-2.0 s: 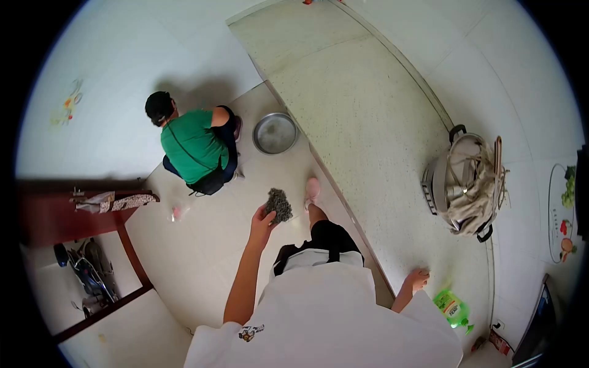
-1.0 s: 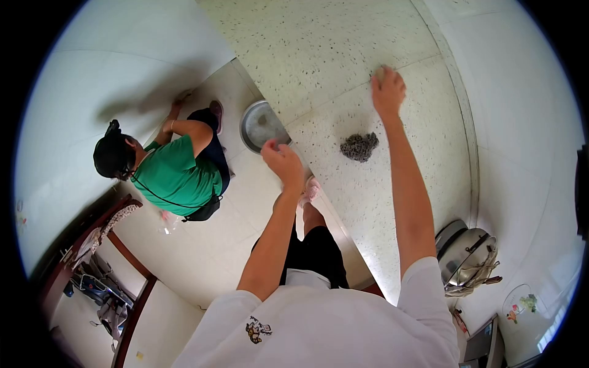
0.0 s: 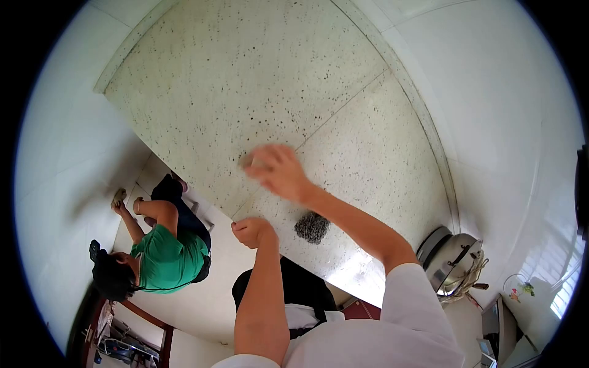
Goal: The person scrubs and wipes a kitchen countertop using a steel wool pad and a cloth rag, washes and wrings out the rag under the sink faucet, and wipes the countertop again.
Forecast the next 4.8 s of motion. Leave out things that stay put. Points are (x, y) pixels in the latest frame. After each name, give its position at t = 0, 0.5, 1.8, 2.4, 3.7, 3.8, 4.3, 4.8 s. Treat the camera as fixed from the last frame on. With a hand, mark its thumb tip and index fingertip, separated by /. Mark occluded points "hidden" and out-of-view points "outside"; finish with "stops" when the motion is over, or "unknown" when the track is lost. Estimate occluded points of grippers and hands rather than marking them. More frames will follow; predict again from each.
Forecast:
small beige cloth rag: (252, 162) (262, 53) (195, 4) (193, 10) (205, 95) (264, 50) (191, 153) (288, 2)
left hand: (234, 228)/(239, 224) (233, 226)/(237, 223) (233, 224)/(233, 219) (236, 225)/(237, 221) (231, 223)/(233, 219) (227, 224)/(228, 220) (232, 223)/(232, 219) (230, 226)/(235, 223)
right hand: (263, 175)/(248, 172) (259, 57)/(257, 48) (182, 7)/(190, 1) (187, 16)/(189, 9) (198, 106)/(190, 99) (249, 61)/(248, 49) (194, 161)/(186, 159) (277, 6)/outside

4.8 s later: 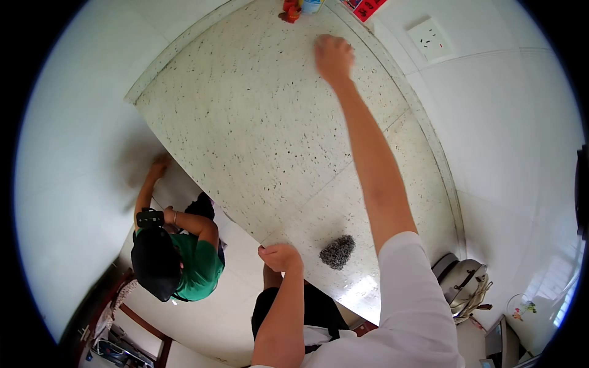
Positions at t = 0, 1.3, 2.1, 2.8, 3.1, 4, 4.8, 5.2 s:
gray steel wool pad: (337, 252) (337, 252) (337, 252) (336, 227) (308, 174) (244, 188) (264, 232) (241, 208)
small beige cloth rag: (326, 44) (346, 155) (415, 198) stops
left hand: (261, 250)/(263, 247) (265, 249)/(270, 248) (263, 249)/(271, 248) (257, 247)/(265, 242) (259, 244)/(267, 245) (257, 243)/(265, 243) (277, 260)/(281, 255) (277, 258)/(280, 251)
right hand: (318, 48)/(325, 38) (355, 174)/(354, 163) (388, 233)/(401, 220) (333, 238)/(346, 224) (307, 185)/(317, 173) (239, 194)/(237, 188) (259, 237)/(259, 232) (239, 211)/(239, 209)

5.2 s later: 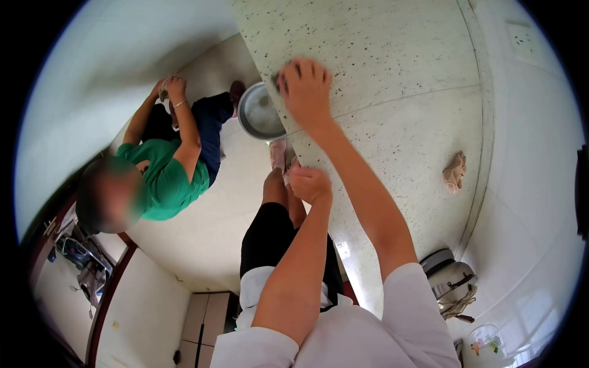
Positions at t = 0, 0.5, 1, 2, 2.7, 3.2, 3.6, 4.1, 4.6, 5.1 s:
gray steel wool pad: (287, 80) (301, 129) (333, 98) (425, 50) (411, 21) outside outside (256, 20) (233, 19) (229, 9)
left hand: (298, 166)/(301, 161) (297, 169)/(300, 166) (297, 167)/(300, 165) (261, 106)/(279, 116) (267, 103)/(281, 115) (265, 104)/(280, 115) (265, 101)/(276, 109) (256, 98)/(268, 110) (248, 97)/(258, 100) (250, 91)/(258, 94)
right hand: (284, 83)/(287, 77) (304, 128)/(303, 124) (330, 104)/(330, 98) (425, 46)/(429, 43) (409, 14)/(414, 13) outside outside (246, 19)/(246, 10) (222, 18)/(224, 11) (218, 8)/(217, 2)

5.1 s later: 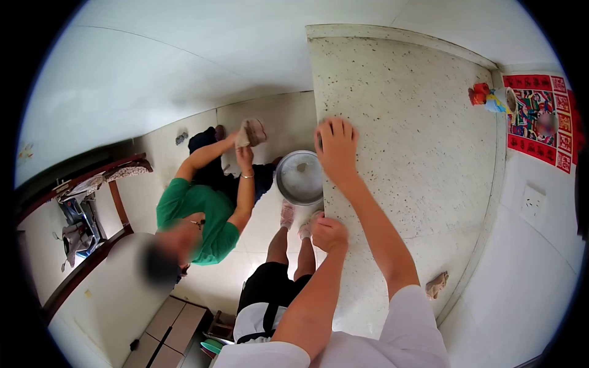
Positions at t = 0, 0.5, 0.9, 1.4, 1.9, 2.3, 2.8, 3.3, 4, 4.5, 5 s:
gray steel wool pad: (326, 136) (339, 129) (402, 127) (398, 141) (404, 118) (436, 148) (411, 187) (461, 218) (487, 216) (466, 214) (417, 207)
left hand: (319, 218)/(322, 214) (325, 215)/(327, 211) (329, 228)/(330, 226) (329, 231)/(331, 233) (330, 231)/(330, 228) (328, 231)/(330, 229) (322, 235)/(329, 240) (318, 245)/(324, 244) (321, 250)/(326, 249) stops
right hand: (319, 135)/(321, 131) (334, 125)/(338, 122) (399, 120)/(407, 118) (392, 138)/(397, 134) (401, 119)/(402, 117) (432, 144)/(437, 141) (407, 189)/(409, 183) (461, 213)/(465, 215) (488, 210)/(490, 211) (462, 212)/(465, 210) (409, 211)/(413, 203)

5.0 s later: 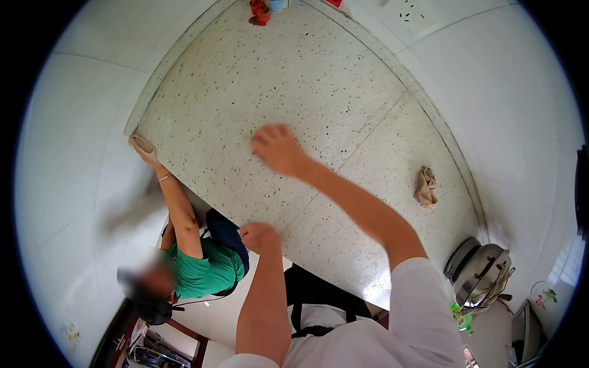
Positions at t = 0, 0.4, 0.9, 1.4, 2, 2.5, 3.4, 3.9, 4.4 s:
gray steel wool pad: (263, 143) (248, 116) (357, 93) (374, 103) (369, 104) (378, 102) (383, 121) (331, 171) (336, 172)
left hand: (240, 233)/(257, 232) (239, 228)/(256, 229) (238, 224)/(255, 224) (239, 229)/(255, 228) (237, 230)/(254, 229) (241, 220)/(257, 220) stops
right hand: (257, 152)/(256, 144) (240, 120)/(243, 113) (349, 91)/(362, 84) (371, 101)/(374, 93) (364, 108)/(369, 98) (376, 103)/(380, 93) (384, 123)/(382, 112) (336, 176)/(329, 170) (338, 173)/(335, 169)

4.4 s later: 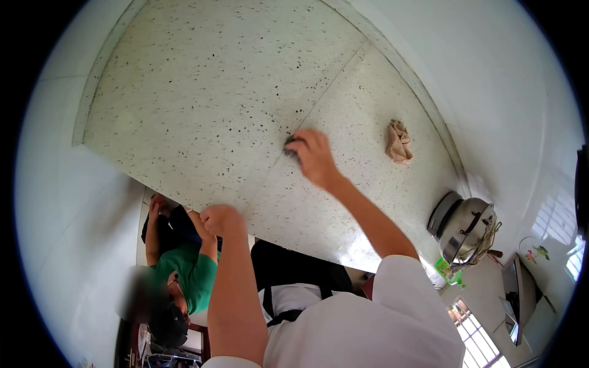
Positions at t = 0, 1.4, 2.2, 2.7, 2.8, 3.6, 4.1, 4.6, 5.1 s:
gray steel wool pad: (293, 146) (318, 98) (347, 52) (273, 162) (276, 130) (253, 221) (250, 201) (221, 175) (210, 184)
right hand: (295, 147)/(290, 143) (322, 93)/(320, 87) (342, 56)/(342, 52) (275, 168)/(267, 166) (278, 135)/(270, 128) (257, 216)/(247, 217) (254, 199)/(245, 201) (232, 181)/(222, 184) (222, 187)/(210, 190)

